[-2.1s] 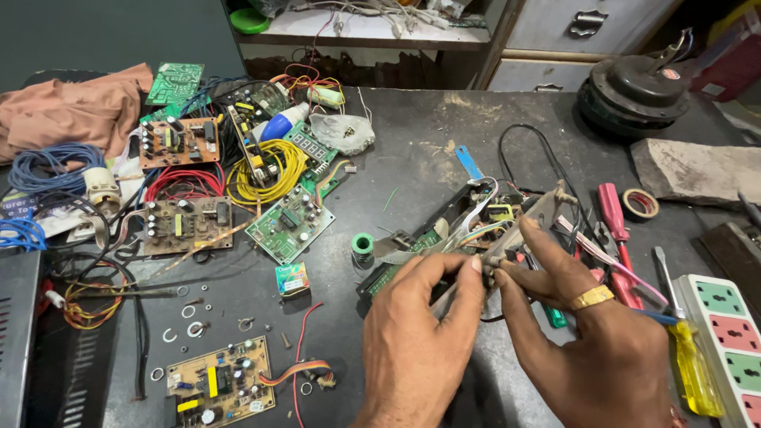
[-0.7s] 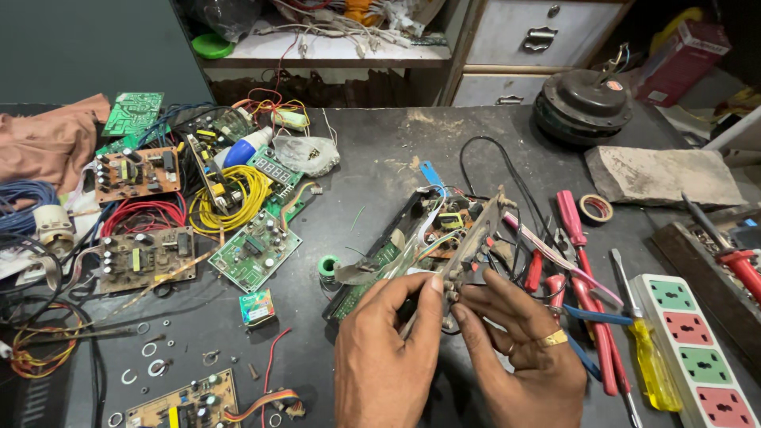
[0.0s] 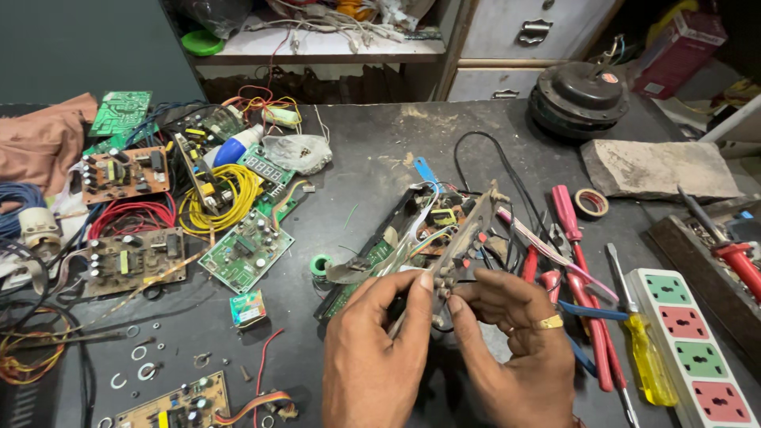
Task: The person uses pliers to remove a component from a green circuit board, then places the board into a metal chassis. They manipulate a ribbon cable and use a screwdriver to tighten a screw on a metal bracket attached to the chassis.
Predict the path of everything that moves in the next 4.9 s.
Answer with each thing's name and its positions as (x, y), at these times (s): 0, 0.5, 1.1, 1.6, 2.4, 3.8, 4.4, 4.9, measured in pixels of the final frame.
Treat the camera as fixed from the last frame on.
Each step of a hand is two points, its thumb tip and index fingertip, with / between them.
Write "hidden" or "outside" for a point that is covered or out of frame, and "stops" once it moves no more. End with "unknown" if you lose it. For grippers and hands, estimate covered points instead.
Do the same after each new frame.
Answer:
open metal chassis with circuit boards: (414, 259) (418, 263) (418, 265) (420, 266) (424, 266) (428, 255) (427, 251) (421, 252)
green-handled screwdriver: (502, 312) (502, 312) (502, 312) (502, 312) (502, 312) (502, 312) (502, 296) (531, 296)
left hand: (423, 279)/(417, 269) (430, 289)/(424, 270) (445, 296)/(438, 281) (447, 300)/(442, 285) (423, 284)/(424, 276) (414, 275)/(418, 276) (413, 271)/(415, 273) (410, 266)/(410, 274)
right hand: (455, 313)/(485, 272) (466, 310)/(501, 252) (477, 310)/(498, 223) (480, 297)/(485, 259) (467, 290)/(465, 283) (512, 331)/(534, 312) (494, 312)/(511, 297) (538, 296)/(535, 274)

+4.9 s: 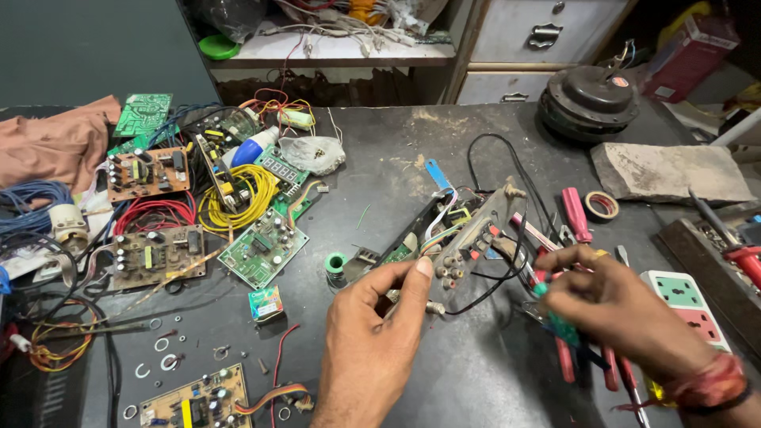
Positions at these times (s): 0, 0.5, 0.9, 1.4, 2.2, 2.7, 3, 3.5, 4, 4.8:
green-handled screwdriver: (545, 297) (612, 254) (530, 231) (529, 243) (522, 248) (518, 253) (514, 250) (516, 258) (516, 261) (516, 271)
left hand: (427, 266)/(425, 274) (428, 269)/(429, 270) (416, 266)/(423, 279) (400, 257)/(415, 264) (413, 257)/(422, 270) (417, 258)/(421, 270) (412, 263)/(419, 277) (417, 262)/(423, 273) stops
right hand: (550, 299)/(547, 277) (614, 247)/(588, 223) (552, 246)/(552, 216) (532, 243)/(594, 185) (521, 248)/(574, 191) (515, 254)/(567, 201) (532, 259)/(577, 195) (538, 255)/(570, 205) (533, 256)/(575, 199) (523, 261)/(561, 216)

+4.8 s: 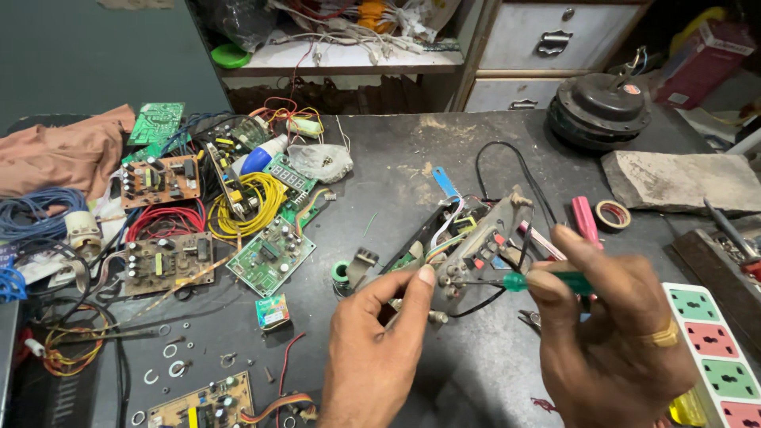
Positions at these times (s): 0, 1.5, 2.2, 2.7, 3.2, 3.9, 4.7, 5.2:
open metal chassis with circuit boards: (447, 257) (448, 259) (445, 256) (446, 256) (450, 257) (440, 285) (432, 305) (437, 307)
green-handled screwdriver: (523, 282) (523, 277) (519, 274) (517, 271) (521, 277) (510, 354) stops
left hand: (426, 276)/(432, 281) (427, 277)/(430, 276) (424, 276)/(425, 278) (426, 277)/(428, 277) (428, 277)/(430, 277) (484, 332)/(468, 316) (461, 339)/(454, 322) (422, 352)/(423, 331)
right hand: (531, 273)/(569, 229) (560, 267)/(582, 215) (536, 266)/(566, 218) (538, 273)/(585, 212) (528, 270)/(562, 225) (522, 284)/(519, 290) (492, 332)/(493, 254) (503, 297)/(502, 266)

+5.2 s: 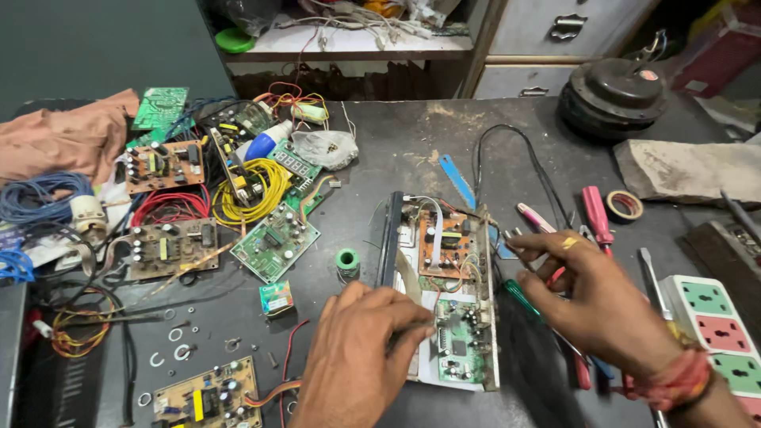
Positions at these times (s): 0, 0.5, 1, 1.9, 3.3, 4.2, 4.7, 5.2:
open metal chassis with circuit boards: (442, 291) (442, 290) (430, 300) (421, 302) stops
beige flat ribbon cable: (409, 278) (409, 278) (431, 274) (445, 301) (449, 311) (436, 304) (431, 299) (432, 318)
left hand: (426, 336)/(427, 315) (426, 302)/(406, 279) (402, 315)/(360, 287) (418, 307)/(413, 283) (439, 339)/(435, 297) (446, 317)/(432, 310) (404, 324)/(417, 279) (407, 330)/(422, 300)
right hand: (511, 283)/(511, 253) (468, 330)/(457, 303) (489, 287)/(482, 273) (467, 346)/(451, 318) (465, 317)/(447, 281) (449, 324)/(446, 284) (458, 326)/(446, 284) (467, 343)/(455, 313)

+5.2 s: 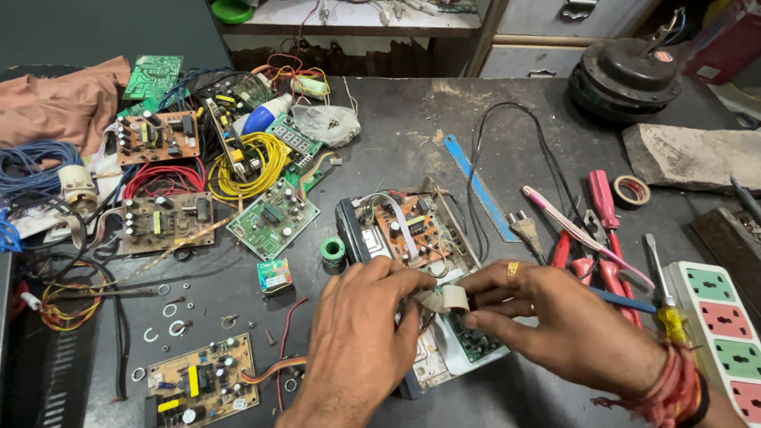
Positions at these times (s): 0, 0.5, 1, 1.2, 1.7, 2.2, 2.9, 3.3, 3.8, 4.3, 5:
beige flat ribbon cable: (440, 298) (441, 304) (438, 306) (437, 308) (434, 314) (430, 316) (434, 323) (428, 326) (429, 327) (422, 314) (412, 298)
left hand: (413, 311)/(429, 280) (413, 312)/(426, 278) (412, 310)/(426, 279) (411, 310)/(425, 279) (412, 314)/(424, 281) (411, 313)/(419, 285) (453, 330)/(441, 309) (434, 328)/(430, 318) (443, 328)/(442, 316) (458, 319)/(449, 304) (295, 383)/(289, 350)
right hand: (474, 326)/(462, 295) (481, 333)/(466, 307) (478, 334)/(460, 304) (475, 336)/(456, 306) (473, 339)/(454, 314) (465, 341)/(445, 314) (470, 338)/(456, 317) (476, 330)/(467, 326) (470, 332)/(467, 325) (456, 322)/(450, 309) (498, 261)/(495, 272)

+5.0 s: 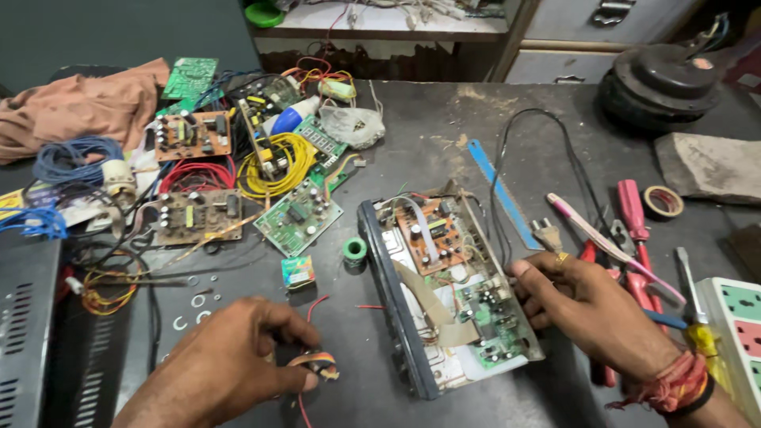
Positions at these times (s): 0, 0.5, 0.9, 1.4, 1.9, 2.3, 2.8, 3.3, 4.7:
tan circuit board with yellow parts and orange wires: (229, 374) (230, 375) (213, 381) (209, 381) stops
left hand: (313, 382)/(308, 350) (286, 346)/(281, 340) (278, 345)/(262, 340) (310, 394)/(288, 377) (304, 381)/(292, 375) (243, 308)/(232, 313) (219, 307)/(216, 299) (188, 332)/(179, 320) (197, 310)/(183, 319)
right hand: (518, 273)/(514, 284) (516, 276)/(508, 290) (516, 287)/(506, 287) (508, 301)/(503, 288) (507, 301)/(506, 288) (508, 299)/(506, 286) stops

